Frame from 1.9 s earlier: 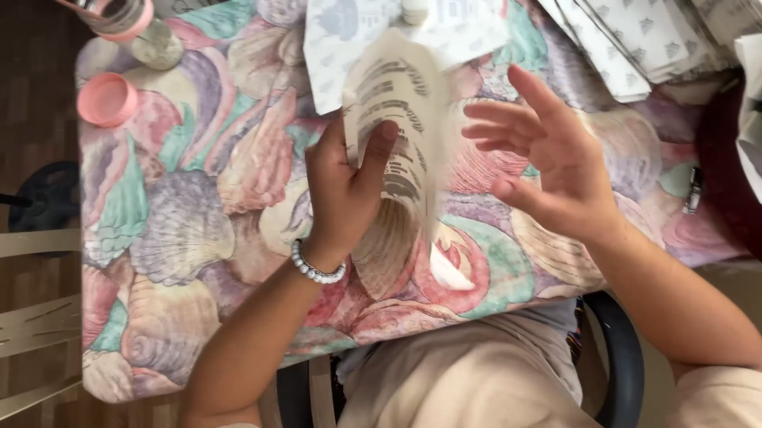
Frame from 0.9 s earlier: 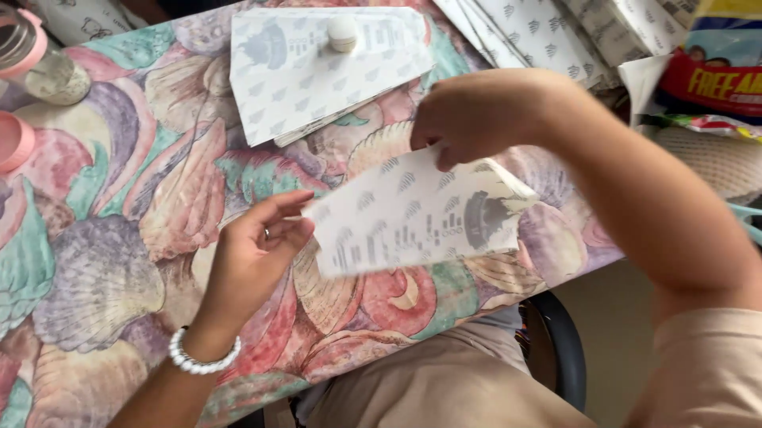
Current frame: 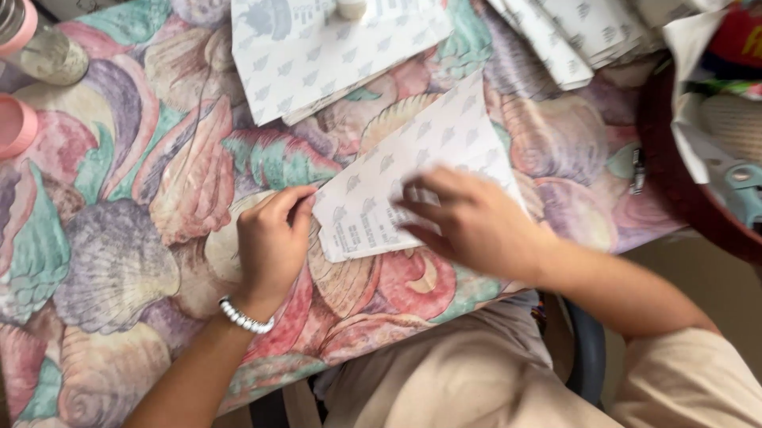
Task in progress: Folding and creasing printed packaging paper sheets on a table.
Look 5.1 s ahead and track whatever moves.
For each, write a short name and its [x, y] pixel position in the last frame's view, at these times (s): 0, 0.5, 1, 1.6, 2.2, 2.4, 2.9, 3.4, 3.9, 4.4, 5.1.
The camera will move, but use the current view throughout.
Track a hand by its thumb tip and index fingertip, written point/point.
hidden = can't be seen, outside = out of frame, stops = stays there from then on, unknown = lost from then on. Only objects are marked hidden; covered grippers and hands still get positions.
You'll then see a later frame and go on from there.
white leaf-printed paper wrapper: [417, 178] [434, 199] [446, 201] [437, 206] [444, 208] [441, 209] [441, 209] [444, 209] [445, 208] [441, 210] [432, 209]
left hand: [309, 195]/[314, 190] [326, 232]/[334, 226] [346, 257]/[349, 252] [344, 256]/[345, 254] [344, 255]/[345, 256] [344, 255]/[344, 258] [348, 255]/[365, 244] [332, 261]/[366, 247] [341, 266]/[364, 246] [349, 264]/[360, 251] [352, 266]/[361, 243]
right hand: [402, 227]/[399, 208] [396, 279]/[388, 258] [395, 278]/[389, 261] [401, 247]/[400, 245] [450, 236]/[446, 239] [464, 236]/[460, 237] [491, 238]/[481, 228] [477, 243]/[468, 231] [471, 240]/[461, 230] [466, 242]/[466, 231] [409, 223]/[405, 189]

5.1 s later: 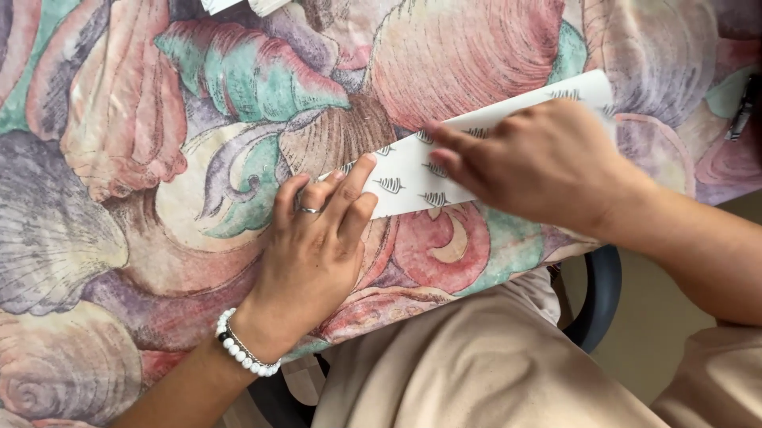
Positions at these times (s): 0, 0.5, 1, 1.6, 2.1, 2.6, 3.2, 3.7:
white leaf-printed paper wrapper: [470, 155] [477, 152] [496, 146] [492, 141] [484, 142] [483, 147] [494, 149] [475, 146]
left hand: [358, 227]/[371, 199] [352, 235]/[427, 205] [410, 208]/[423, 207] [383, 208]/[432, 192] [390, 208]/[424, 196] [381, 211]/[438, 193] [386, 206]/[458, 184] [390, 210]/[449, 182]
right hand: [439, 174]/[431, 122] [529, 125]/[551, 77] [548, 190]/[541, 180] [539, 199]/[537, 180] [444, 162]/[431, 123] [573, 80]/[580, 59] [543, 190]/[540, 182] [459, 183]/[441, 118]

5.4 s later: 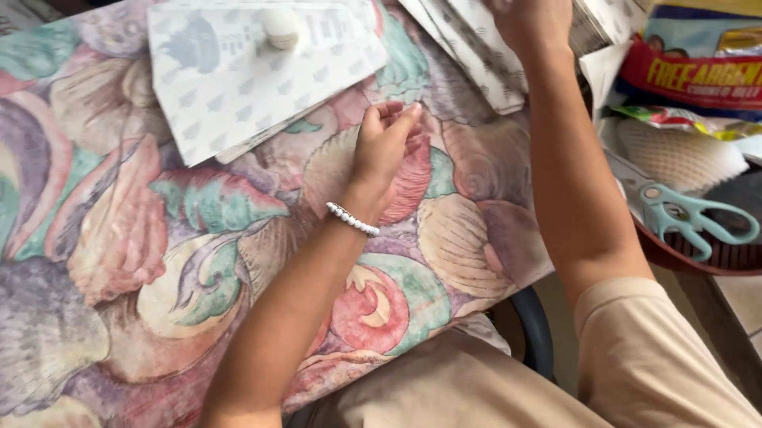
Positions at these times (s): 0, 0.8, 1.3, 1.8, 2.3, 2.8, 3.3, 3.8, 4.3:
white leaf-printed paper wrapper: [482, 36] [466, 30] stops
white leaf-printed paper wrapper: [262, 69] [262, 69] [262, 69] [262, 69] [262, 69] [262, 69] [262, 69] [264, 53] [256, 52]
left hand: [414, 103]/[402, 105] [269, 126]/[264, 119] [249, 132]/[240, 99] [248, 136]/[246, 108] [246, 138]/[244, 109] [248, 137]/[242, 106] [249, 122]/[245, 116] [246, 118]/[244, 116] [237, 116]/[185, 70]
right hand: [460, 5]/outside [506, 336]/[498, 343] unknown

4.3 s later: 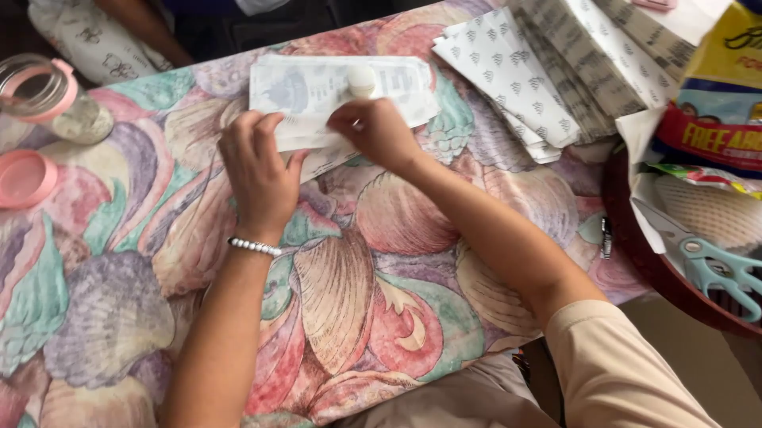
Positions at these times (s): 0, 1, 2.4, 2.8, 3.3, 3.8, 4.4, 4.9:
white leaf-printed paper wrapper: [333, 101] [320, 116] [291, 170] [246, 179] [289, 193] [277, 204] [284, 203] [301, 202]
left hand: [309, 150]/[279, 112] [294, 152]/[295, 162] [216, 147]/[218, 138] [152, 173]/[145, 189] [213, 204]/[212, 188] [210, 230]/[194, 200] [207, 230]/[199, 222] [211, 235]/[205, 213]
right hand: [331, 122]/[329, 118] [340, 110]/[336, 81] [338, 105]/[331, 91] [332, 148]/[333, 54] [379, 180]/[381, 101] [387, 183]/[402, 121] [387, 190]/[402, 113] [384, 192]/[411, 115]

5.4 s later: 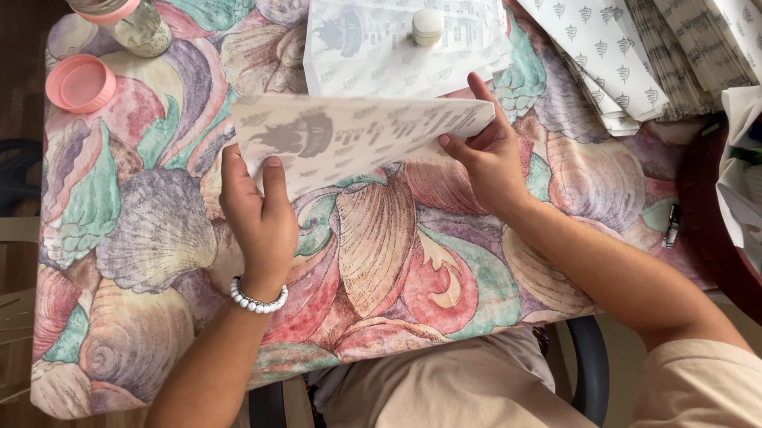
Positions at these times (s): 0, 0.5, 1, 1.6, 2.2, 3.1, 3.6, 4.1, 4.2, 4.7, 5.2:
white leaf-printed paper wrapper: [351, 137] [351, 135] [336, 137] [338, 143] [409, 239] stops
left hand: [267, 159]/[266, 169] [269, 159]/[260, 147] [272, 158]/[272, 154] [279, 173]/[280, 187] [334, 180]/[336, 173] [331, 178]/[335, 181] [329, 178]/[333, 183] [328, 182]/[336, 181] [329, 183]/[338, 182] [331, 185]/[331, 190] [327, 199]/[354, 177]
right hand: [440, 145]/[472, 78] [443, 112]/[472, 52] [385, 93]/[384, 82] [401, 95]/[402, 94] [403, 175]/[397, 169] [408, 174]/[412, 182] [406, 174]/[411, 178] [406, 180]/[402, 180] [404, 181]/[402, 181] [402, 186]/[386, 185] [407, 185]/[384, 187]

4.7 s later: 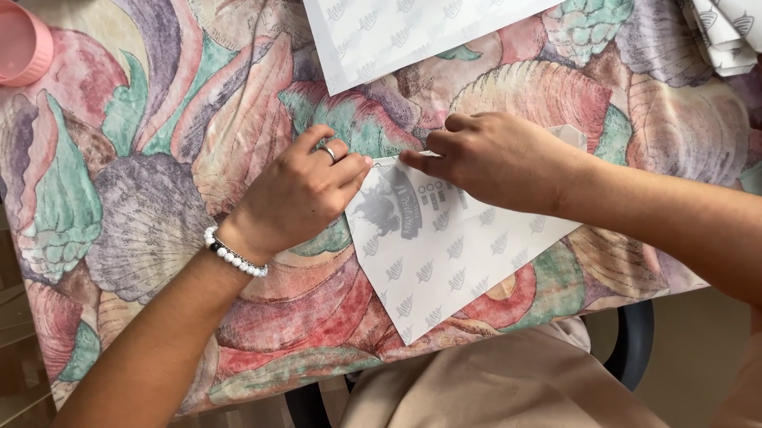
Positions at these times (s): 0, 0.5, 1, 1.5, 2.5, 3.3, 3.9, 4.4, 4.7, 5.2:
left hand: [356, 166]/[356, 172] [354, 186]/[385, 155] [382, 193]/[403, 151] [381, 196]/[419, 145] [381, 184]/[433, 147] [417, 193]/[443, 147] [416, 189]/[454, 146] [389, 204]/[405, 158] [413, 206]/[422, 155] [410, 200]/[418, 153]
right hand: [446, 161]/[425, 160] [451, 159]/[421, 161] [542, 124]/[496, 136] [563, 136]/[502, 132] [538, 150]/[470, 140] [544, 145]/[536, 146] [595, 129]/[579, 132] [504, 164]/[485, 148] [511, 164]/[509, 158] [465, 171]/[452, 161]

